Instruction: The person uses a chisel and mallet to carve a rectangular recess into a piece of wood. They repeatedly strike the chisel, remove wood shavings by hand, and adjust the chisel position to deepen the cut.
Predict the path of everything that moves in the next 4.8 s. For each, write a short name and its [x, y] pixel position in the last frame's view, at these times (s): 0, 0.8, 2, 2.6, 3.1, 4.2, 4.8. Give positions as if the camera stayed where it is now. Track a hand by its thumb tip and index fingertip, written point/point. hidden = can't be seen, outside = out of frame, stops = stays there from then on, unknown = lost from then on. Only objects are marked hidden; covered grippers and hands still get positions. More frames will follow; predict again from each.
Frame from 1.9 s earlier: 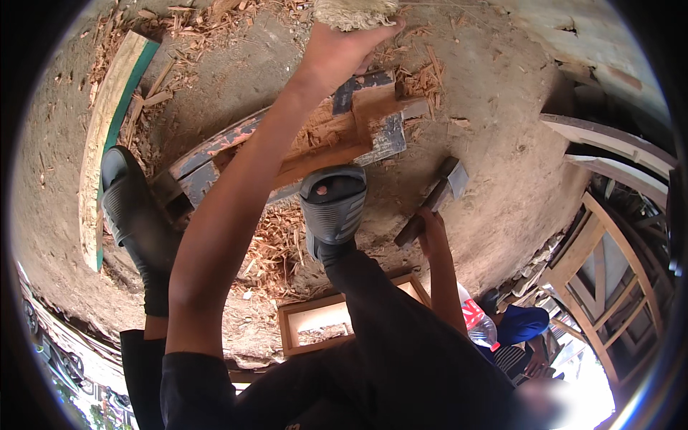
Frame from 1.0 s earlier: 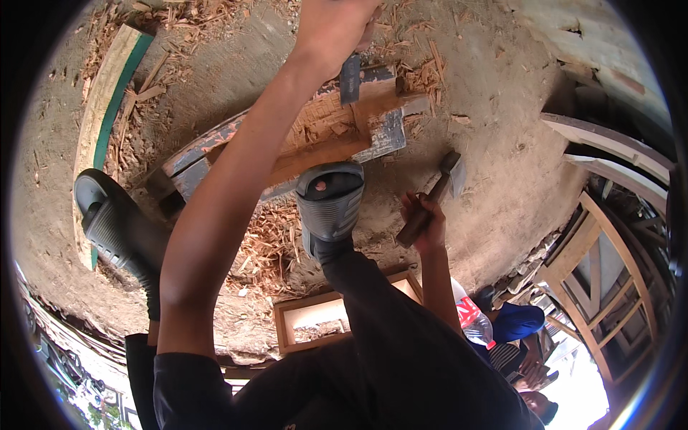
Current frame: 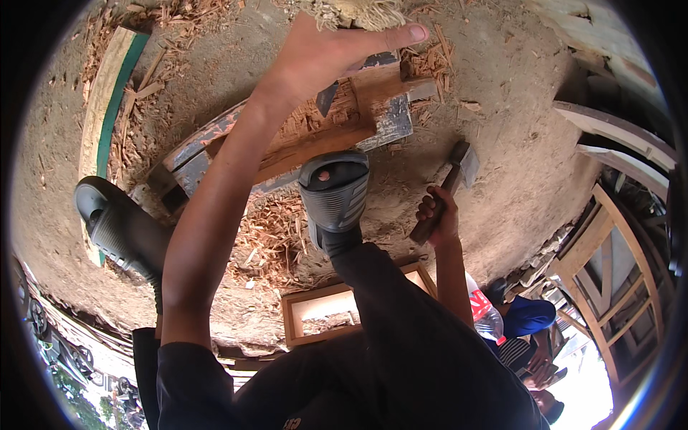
steel chisel with frayed wooden handle: [342, 59] [383, 117] [381, 112] [375, 112] [371, 113] [372, 110] [359, 113]
hatchet with wooden handle: [448, 185] [449, 182] [461, 183] [481, 150] [517, 158] [520, 153] [516, 157]
left hand: [397, 38]/[358, 63] [440, 127]/[425, 105] [432, 116]/[427, 91] [421, 110]/[421, 73] [430, 110]/[430, 76] [425, 108]/[421, 71] [419, 110]/[418, 68]
right hand: [437, 188]/[431, 190] [438, 187]/[431, 189] [460, 188]/[453, 190] [470, 168]/[466, 171] [514, 170]/[501, 170] [509, 166]/[505, 168] [502, 177]/[498, 170]

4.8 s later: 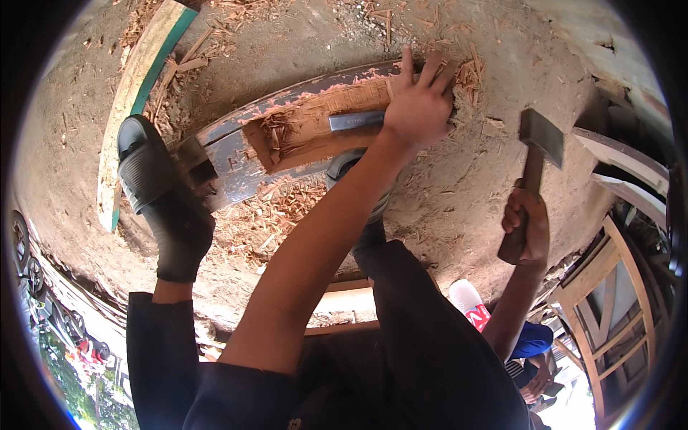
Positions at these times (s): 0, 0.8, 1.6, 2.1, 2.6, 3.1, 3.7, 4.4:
steel chisel with frayed wooden handle: [391, 116] [394, 118] [401, 125] [401, 125] [398, 124] [394, 123] [383, 125] [368, 124]
hatchet with wooden handle: [532, 174] [541, 164] [520, 178] [491, 178] [487, 179] [483, 175] [476, 180] [467, 180]
left hand: [447, 120]/[450, 81] [448, 123]/[452, 86] [457, 131]/[462, 95] [451, 130]/[465, 96] [447, 131]/[454, 81] [444, 119]/[443, 69] [435, 128]/[436, 71] [439, 145]/[431, 71]
right hand: [518, 191]/[515, 185] [521, 177]/[519, 175] [508, 192]/[503, 188] [473, 201]/[477, 197] [471, 203]/[472, 196] [460, 199]/[464, 196] [457, 201]/[460, 198] [448, 207]/[452, 207]

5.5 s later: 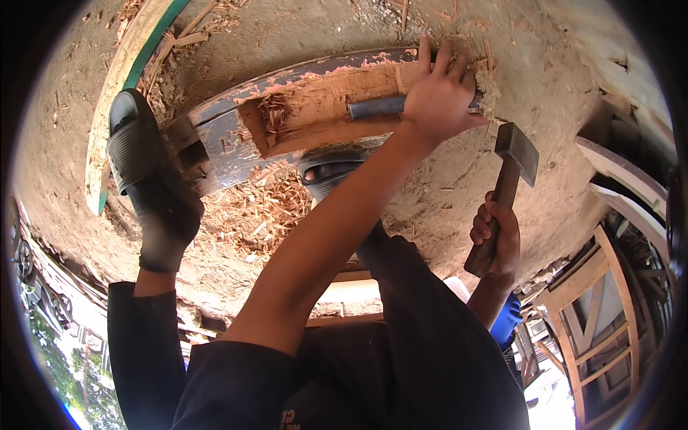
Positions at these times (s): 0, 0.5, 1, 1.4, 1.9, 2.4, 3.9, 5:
steel chisel with frayed wooden handle: [414, 105] [410, 106] [408, 108] [411, 108] [410, 106] [406, 105] [399, 102] [383, 105]
hatchet with wooden handle: [507, 186] [551, 181] [541, 173] [554, 180] [514, 168] [509, 169] [582, 181] [601, 211]
grey painted wood block with rectangular recess: [317, 110] [317, 110] [317, 110] [317, 110] [317, 110] [317, 110] [315, 109] [298, 116]
left hand: [476, 118]/[463, 80] [472, 118]/[470, 66] [464, 120]/[471, 84] [467, 113]/[465, 95] [464, 111]/[462, 92] [466, 112]/[470, 63] [455, 105]/[453, 46] [443, 101]/[436, 45]
right hand: [492, 202]/[488, 195] [529, 187]/[527, 187] [521, 191]/[520, 186] [541, 198]/[535, 190] [491, 193]/[491, 186] [489, 196]/[492, 189] [554, 182]/[544, 181] [571, 201]/[565, 193]

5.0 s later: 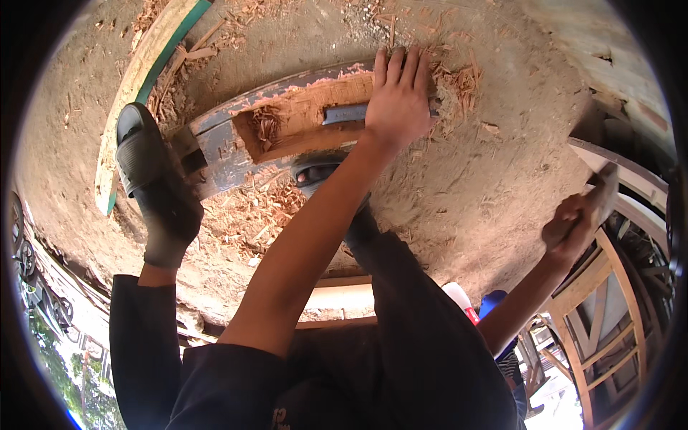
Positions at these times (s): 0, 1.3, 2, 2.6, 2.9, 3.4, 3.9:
steel chisel with frayed wooden handle: [378, 111] [374, 104] [372, 104] [368, 104] [360, 106] stops
hatchet with wooden handle: [591, 202] [600, 207] [575, 198] [599, 220] [478, 175] [448, 158] [450, 219]
grey painted wood block with rectangular recess: [301, 120] [297, 113] [293, 114] [291, 113] [284, 116] [287, 116] [283, 119]
left hand: [433, 106]/[425, 54] [416, 104]/[415, 47] [417, 105]/[412, 51] [416, 104]/[406, 51] [412, 101]/[404, 49] [404, 107]/[400, 57] [418, 111]/[420, 75]
right hand: [561, 194]/[555, 188] [576, 191]/[566, 193] [535, 177]/[524, 181] [571, 191]/[565, 194] [461, 196]/[464, 197] [441, 185]/[441, 183] [433, 227]/[435, 233]

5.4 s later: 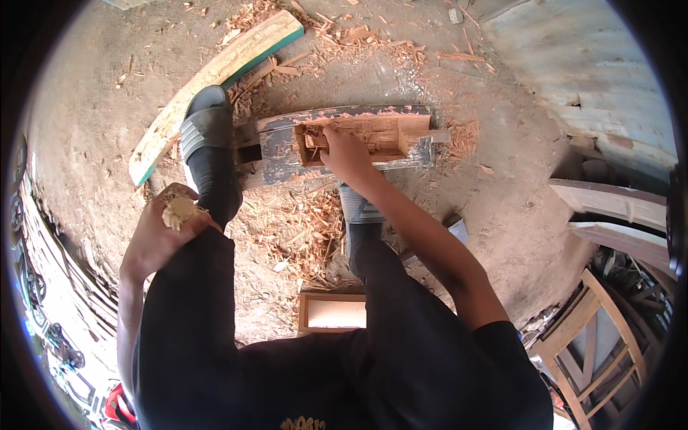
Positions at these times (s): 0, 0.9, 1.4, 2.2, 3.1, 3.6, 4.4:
steel chisel with frayed wooden handle: [181, 210] [197, 190] [191, 187] [190, 187] [150, 105] [338, 89] [339, 96]
hatchet with wooden handle: [446, 233] [446, 233] [446, 233] [446, 233] [431, 227] [442, 234] [443, 237]
bunch of wood chips: [319, 140] [352, 140] [345, 131] hidden hidden hidden hidden
left hand: [204, 215]/[191, 199] [222, 194]/[208, 177] [215, 195]/[205, 178] [219, 182]/[200, 166] [188, 61]/[188, 76] [357, 68]/[353, 72] [365, 76]/[358, 76]
right hand: [321, 150]/[328, 137] [340, 143]/[356, 147] [337, 134]/[352, 133] [428, 65]/[420, 69] [420, 233]/[415, 235] [442, 236]/[435, 240] [443, 238]/[433, 239]

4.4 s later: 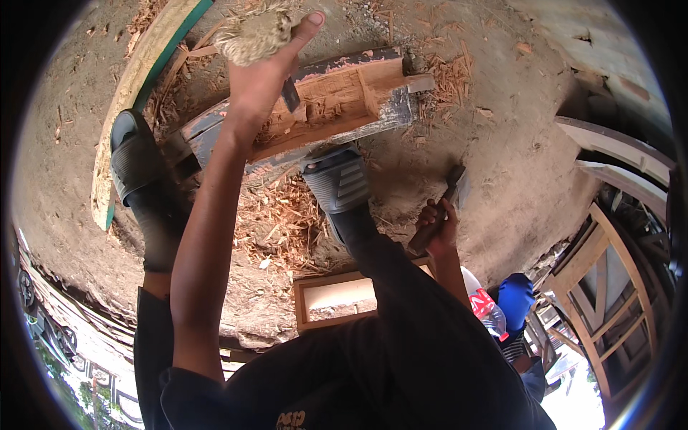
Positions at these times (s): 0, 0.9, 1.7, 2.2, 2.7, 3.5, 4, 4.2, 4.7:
steel chisel with frayed wooden handle: [274, 64] [260, 77] [339, 65] [362, 64] [364, 60] [370, 49] [364, 45] [377, 35] [325, 45]
hatchet with wooden handle: [444, 202] [442, 199] [458, 181] [394, 112] [376, 127] hidden [331, 108] hidden [324, 66]
left hand: [303, 28]/[297, 30] [264, 49]/[301, 39] [321, 40]/[356, 32] [371, 80]/[353, 44] [399, 78]/[370, 35] [375, 68]/[353, 37] [377, 60]/[359, 32] [378, 62]/[356, 32] [369, 49]/[358, 23]
right hand: [445, 200]/[433, 202] [437, 195]/[432, 201] [444, 186]/[443, 189] [439, 126]/[436, 126] [411, 135]/[410, 145] unknown

